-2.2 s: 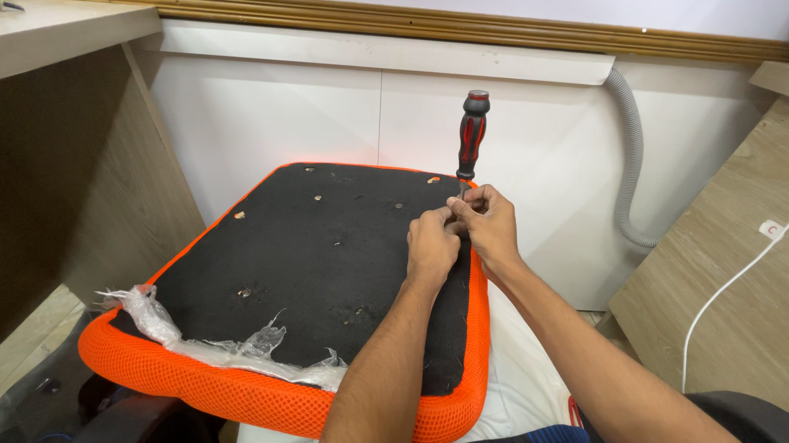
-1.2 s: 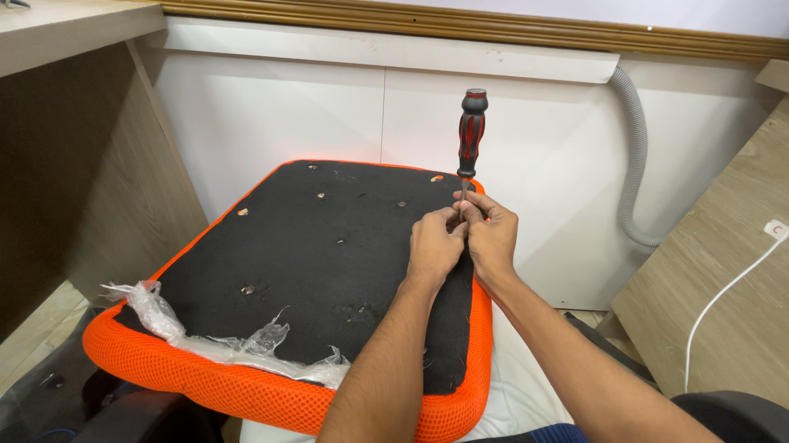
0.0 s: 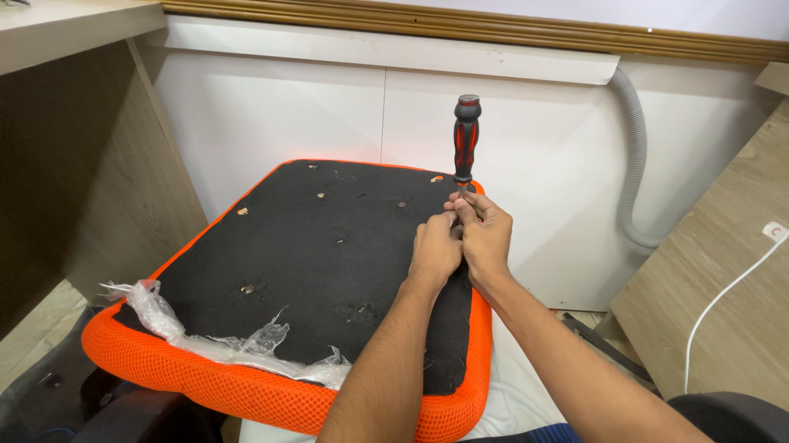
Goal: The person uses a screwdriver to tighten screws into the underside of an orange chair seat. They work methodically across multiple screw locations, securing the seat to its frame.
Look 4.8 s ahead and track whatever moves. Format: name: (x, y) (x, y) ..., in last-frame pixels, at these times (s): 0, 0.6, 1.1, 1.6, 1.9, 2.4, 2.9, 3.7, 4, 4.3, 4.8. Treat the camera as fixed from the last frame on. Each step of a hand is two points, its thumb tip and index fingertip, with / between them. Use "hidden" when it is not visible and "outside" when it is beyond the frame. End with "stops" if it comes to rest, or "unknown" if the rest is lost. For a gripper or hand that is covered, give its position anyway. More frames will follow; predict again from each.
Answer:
red and black screwdriver: (464, 160) (468, 157) (450, 159) (449, 163) (464, 160) (468, 161) (456, 168) (448, 164) (454, 165) (466, 163) (459, 162)

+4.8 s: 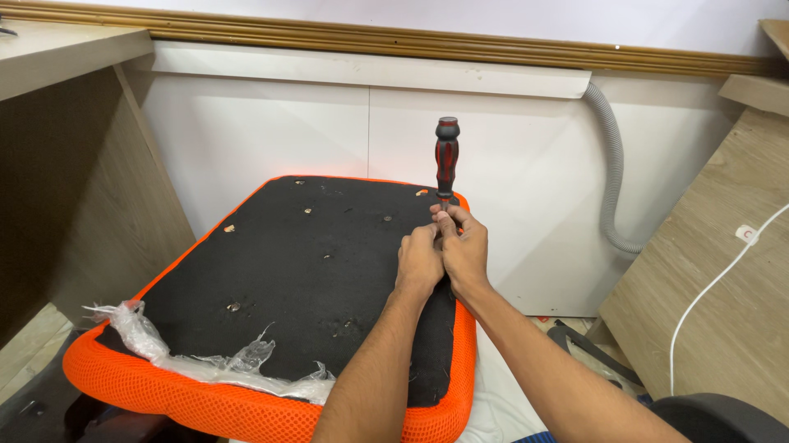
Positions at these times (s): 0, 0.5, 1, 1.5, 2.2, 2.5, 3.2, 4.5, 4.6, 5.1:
right hand: (440, 214)/(433, 212) (438, 213)/(442, 215) (440, 213)/(445, 218) (445, 214)/(439, 213) (444, 213)/(443, 216) (443, 211)/(440, 213) (441, 213)/(439, 213) (448, 194)/(435, 188) (454, 191)/(437, 190) (448, 194)/(448, 192)

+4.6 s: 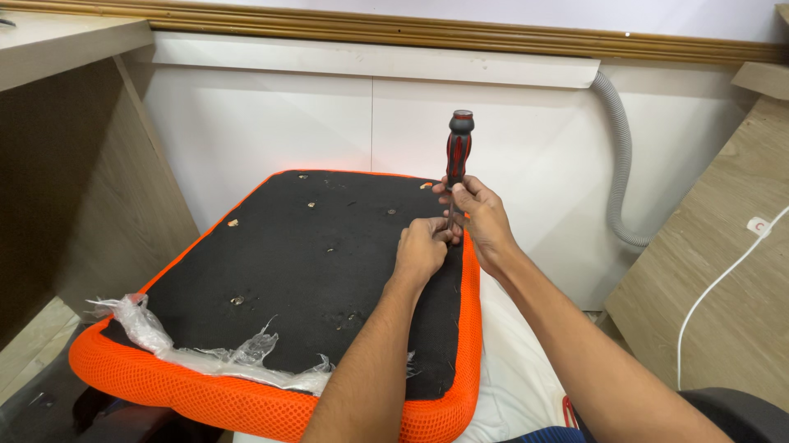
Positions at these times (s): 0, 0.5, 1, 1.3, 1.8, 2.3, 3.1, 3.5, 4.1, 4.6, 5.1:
red and black screwdriver: (455, 171) (463, 171) (459, 169) (463, 172) (455, 172) (456, 169) (467, 169) (468, 169) (456, 169) (463, 168) (473, 169)
left hand: (449, 233)/(460, 236) (452, 226)/(452, 221) (451, 227)/(456, 227) (451, 226)/(456, 230) (453, 223)/(454, 223) (452, 223)/(458, 232) (453, 227)/(458, 234) (454, 227)/(458, 234) (449, 228)/(456, 241) (452, 227)/(458, 231) (456, 233)/(456, 233)
right hand: (458, 185)/(442, 183) (452, 187)/(453, 185) (452, 183)/(452, 167) (447, 184)/(453, 175) (441, 188)/(452, 181) (451, 182)/(449, 172) (460, 183)/(450, 180) (461, 183)/(453, 179) (454, 182)/(438, 183) (451, 181)/(444, 178) (461, 179)/(456, 173)

